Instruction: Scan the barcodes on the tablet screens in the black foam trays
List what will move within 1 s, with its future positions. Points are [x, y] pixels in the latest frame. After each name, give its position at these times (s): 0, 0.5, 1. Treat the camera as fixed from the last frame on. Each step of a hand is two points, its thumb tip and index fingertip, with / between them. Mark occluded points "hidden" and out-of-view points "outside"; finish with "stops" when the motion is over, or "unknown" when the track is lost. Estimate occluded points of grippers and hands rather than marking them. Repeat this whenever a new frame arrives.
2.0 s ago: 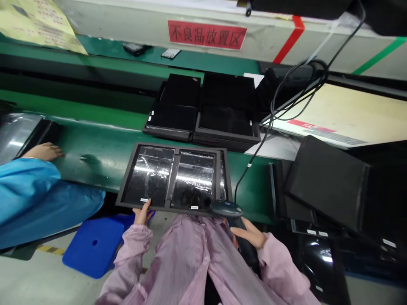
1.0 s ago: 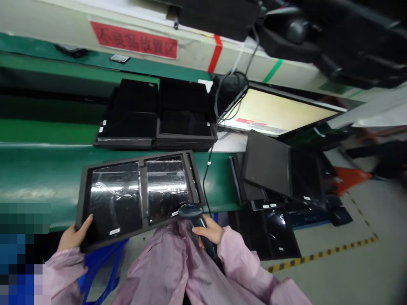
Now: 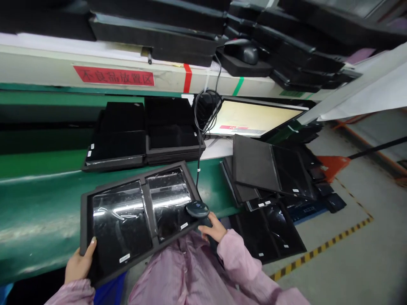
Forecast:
handheld barcode scanner: [200, 213] [204, 211] [222, 203]
right hand: [197, 226]/[199, 216] [207, 220]/[203, 213] [221, 214]/[220, 207]

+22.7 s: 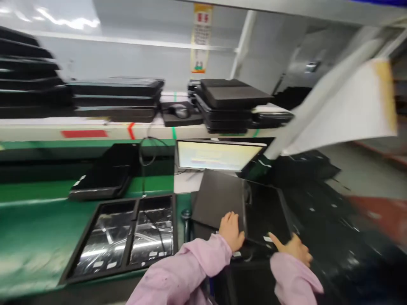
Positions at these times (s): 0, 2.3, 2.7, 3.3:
left hand: [245, 238]/[240, 218] [175, 232]/[173, 229] [85, 252]/[74, 253] [88, 241]/[78, 248]

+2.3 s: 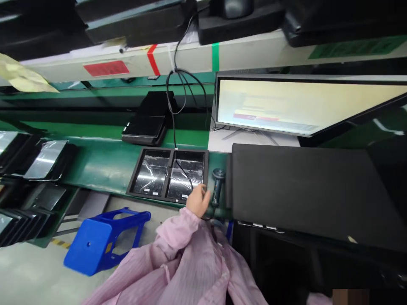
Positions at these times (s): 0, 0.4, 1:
left hand: [206, 190]/[204, 186] [139, 182]/[133, 181] [140, 175]/[136, 178]

